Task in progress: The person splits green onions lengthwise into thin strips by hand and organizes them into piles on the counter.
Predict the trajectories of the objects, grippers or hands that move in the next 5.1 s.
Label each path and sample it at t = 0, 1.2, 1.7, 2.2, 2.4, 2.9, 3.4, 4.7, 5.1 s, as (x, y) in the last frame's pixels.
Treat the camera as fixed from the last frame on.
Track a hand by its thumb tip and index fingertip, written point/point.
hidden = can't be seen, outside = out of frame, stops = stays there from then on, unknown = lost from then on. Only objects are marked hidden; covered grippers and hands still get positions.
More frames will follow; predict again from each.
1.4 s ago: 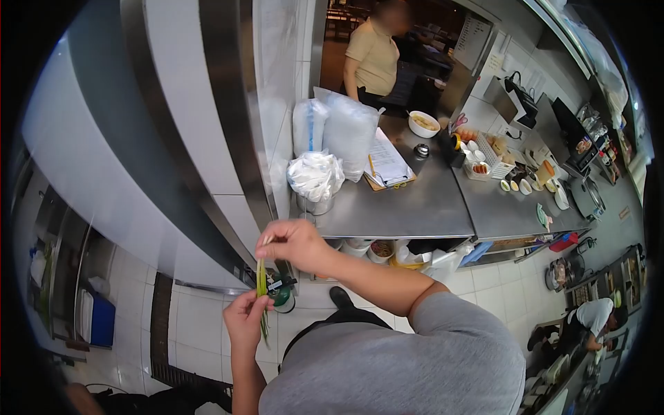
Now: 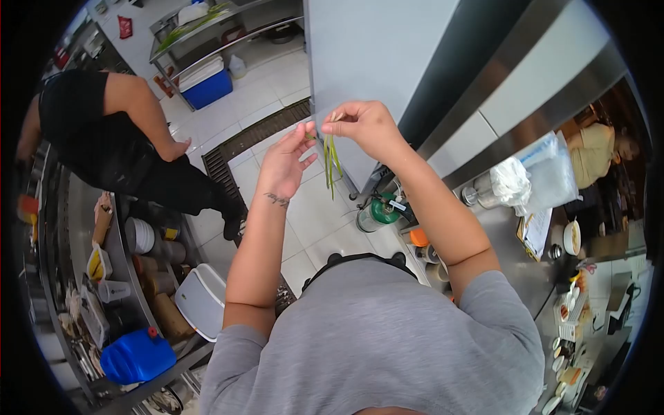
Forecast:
small bunch of green onions: (329, 150) (280, 157) (270, 177) (266, 175) (274, 172) (271, 171) (273, 171) (263, 173) (263, 165)
left hand: (300, 125)/(312, 126) (286, 153)/(293, 152) (280, 172)/(284, 180) (275, 172)/(279, 180) (276, 173)/(280, 181) (274, 172)/(277, 180) (274, 173)/(277, 181) (265, 175)/(268, 183) (266, 166)/(270, 175)
right hand: (326, 126)/(331, 127) (320, 144)/(319, 137) (478, 87)/(516, 66) (384, 169)/(380, 141) (362, 214)/(360, 206) (374, 299)/(374, 302) (388, 309)/(386, 308) (381, 308)/(385, 314) (529, 207)/(533, 207)

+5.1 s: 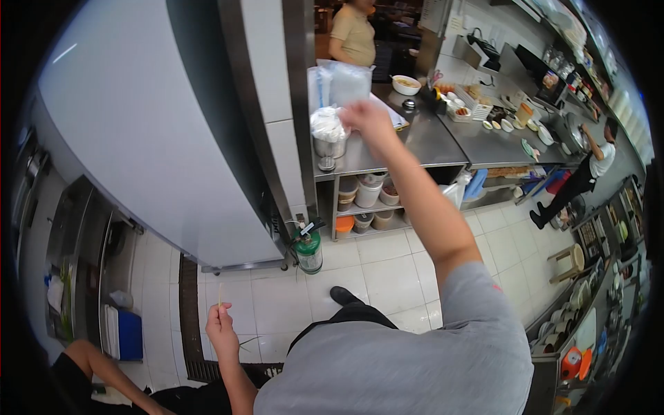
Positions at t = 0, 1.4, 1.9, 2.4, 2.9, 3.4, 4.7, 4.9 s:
small bunch of green onions: (220, 309) hidden (229, 303) (227, 303) (225, 304) (225, 303) (216, 242) (221, 235)
right hand: (343, 121)/(346, 117) (393, 282)/(395, 283) (398, 280)/(394, 279) (394, 285)/(399, 283) (399, 278)/(399, 278) (393, 275)/(393, 274) (387, 245)/(386, 246) (389, 250)/(391, 249)

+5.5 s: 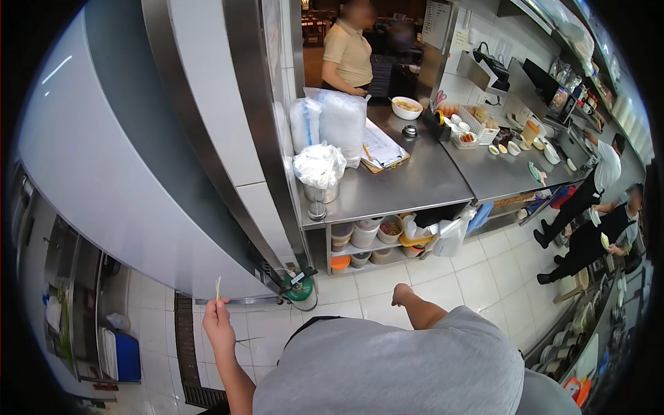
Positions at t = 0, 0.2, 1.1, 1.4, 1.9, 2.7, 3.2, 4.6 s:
small bunch of green onions: (218, 300) (217, 298) (209, 306) (195, 323) (127, 326) (126, 303) (115, 295) (61, 288)
left hand: (219, 301)/(226, 304) (219, 300)/(227, 303) (212, 306)/(215, 311) (180, 310)/(183, 304) (120, 316)/(125, 316) (131, 298)/(131, 301) (112, 293)/(116, 295) (62, 289)/(60, 285)
right hand: (392, 307)/(398, 304) (396, 305)/(402, 302) (378, 296)/(385, 296) (258, 295)/(256, 294) (114, 299)/(116, 299) (136, 296)/(136, 293) (128, 272)/(129, 271) (67, 259)/(68, 260)

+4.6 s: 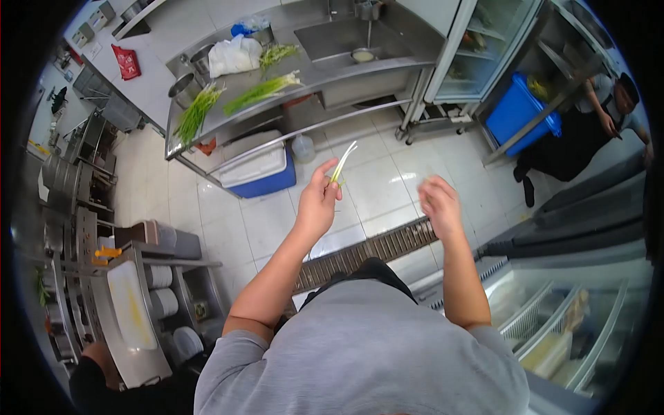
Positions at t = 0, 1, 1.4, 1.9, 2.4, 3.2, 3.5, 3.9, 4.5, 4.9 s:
small bunch of green onions: (335, 177) (267, 33) (274, 13) outside (229, 20) (201, 85) (201, 85) hidden hidden hidden
single green onion: hidden hidden hidden hidden hidden hidden (260, 76) (259, 64) (244, 56) (235, 59)
left hand: (335, 187)/(336, 165) (270, 29)/(262, 30) (277, 21)/(276, 22) (280, 2)/(277, 3) (235, 19)/(235, 21) (252, 73)/(251, 70) (274, 69)/(274, 69) (266, 61)/(266, 64) (246, 55)/(246, 58) (244, 54)/(243, 55)
right hand: (428, 187)/(426, 188) (268, 22)/(269, 24) outside outside (283, 42)/(280, 42) (290, 70)/(289, 70) (284, 63)/(284, 62) (273, 48)/(274, 50) (281, 24)/(280, 24) (253, 48)/(251, 47)

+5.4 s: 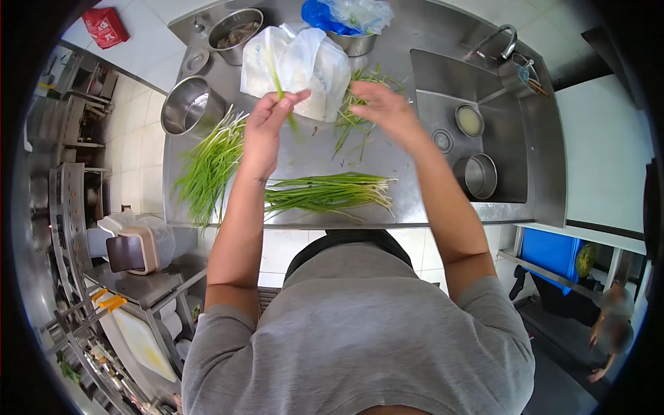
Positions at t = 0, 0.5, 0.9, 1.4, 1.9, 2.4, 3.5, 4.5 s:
single green onion: (283, 102) (255, 103) (196, 127) (218, 139) hidden hidden hidden hidden
left hand: (291, 102)/(300, 103) (217, 94)/(226, 84) (181, 120)/(185, 107) (338, 175)/(338, 164) (361, 168)/(358, 162) (352, 163)/(347, 161) (353, 172)/(349, 171) (347, 158)/(347, 169)
right hand: (359, 108)/(357, 90) (350, 136)/(343, 130) (390, 103)/(390, 99) (378, 173)/(376, 170) (382, 163)/(381, 160) (373, 162)/(371, 156) (359, 165)/(360, 160) (361, 135)/(359, 136)

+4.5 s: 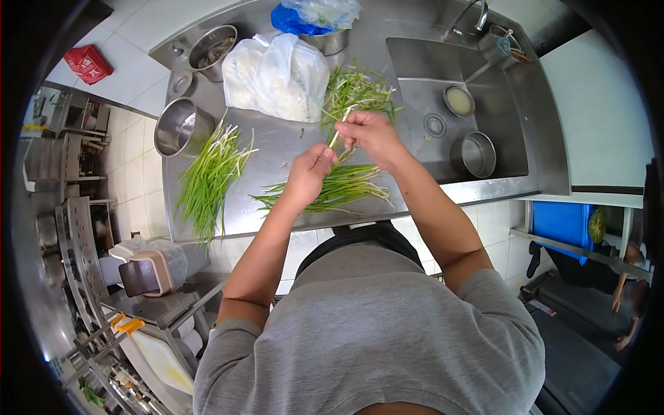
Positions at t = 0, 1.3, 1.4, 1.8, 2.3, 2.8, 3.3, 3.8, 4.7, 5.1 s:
single green onion: (324, 158) (308, 151) (309, 150) (282, 130) (257, 125) (279, 144) (294, 144) (215, 149) (213, 166) hidden
single green onion: hidden hidden hidden hidden hidden hidden hidden hidden (307, 154) (326, 138)
left hand: (330, 152)/(332, 163) (310, 133)/(316, 118) (312, 133)/(323, 127) (278, 113)/(288, 113) (228, 110)/(236, 105) (274, 122)/(275, 104) (295, 136)/(285, 112) (231, 142)/(226, 135) (311, 152)/(313, 154) (333, 134)/(334, 129)
right hand: (340, 127)/(339, 129) (318, 118)/(318, 117) (323, 104)/(321, 103) (326, 110)/(317, 100) (337, 136)/(330, 136) (318, 111)/(324, 99) (307, 124)/(306, 122) (352, 96)/(350, 90) (367, 110)/(364, 106) (341, 124)/(338, 122)

